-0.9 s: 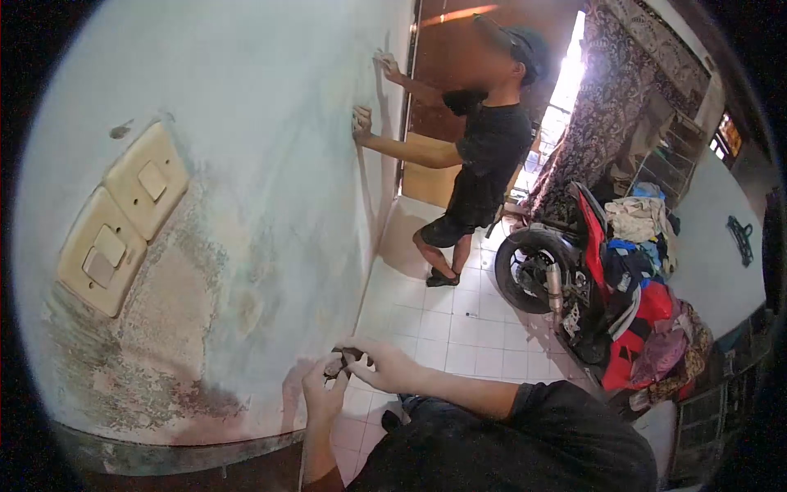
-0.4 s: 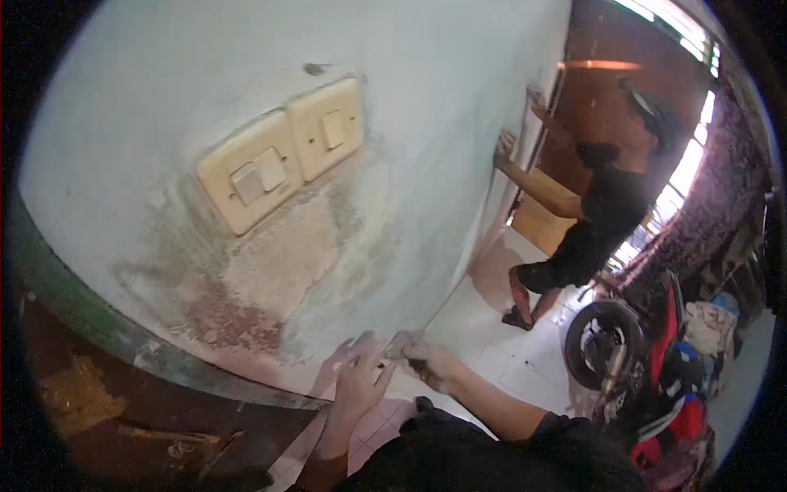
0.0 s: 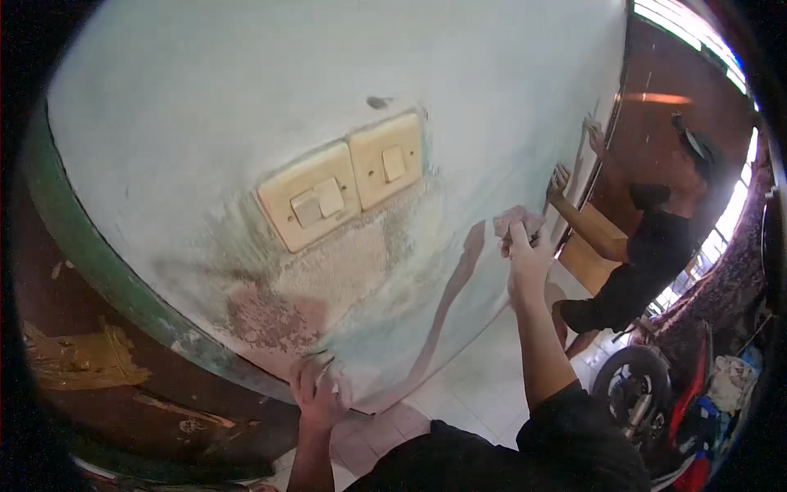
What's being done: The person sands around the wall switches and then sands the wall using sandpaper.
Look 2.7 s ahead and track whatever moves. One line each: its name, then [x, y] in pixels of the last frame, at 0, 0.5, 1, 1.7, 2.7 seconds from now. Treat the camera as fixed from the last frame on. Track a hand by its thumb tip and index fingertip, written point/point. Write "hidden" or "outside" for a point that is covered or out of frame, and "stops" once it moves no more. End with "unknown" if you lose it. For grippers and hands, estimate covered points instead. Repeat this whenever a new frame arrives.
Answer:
folded piece of sandpaper: [515, 223] [454, 225] [449, 225] [509, 167] [475, 203]
right hand: [511, 224]/[510, 222] [449, 242]/[471, 209] [439, 249]/[461, 212] [485, 192]/[508, 168] [467, 227]/[489, 193]

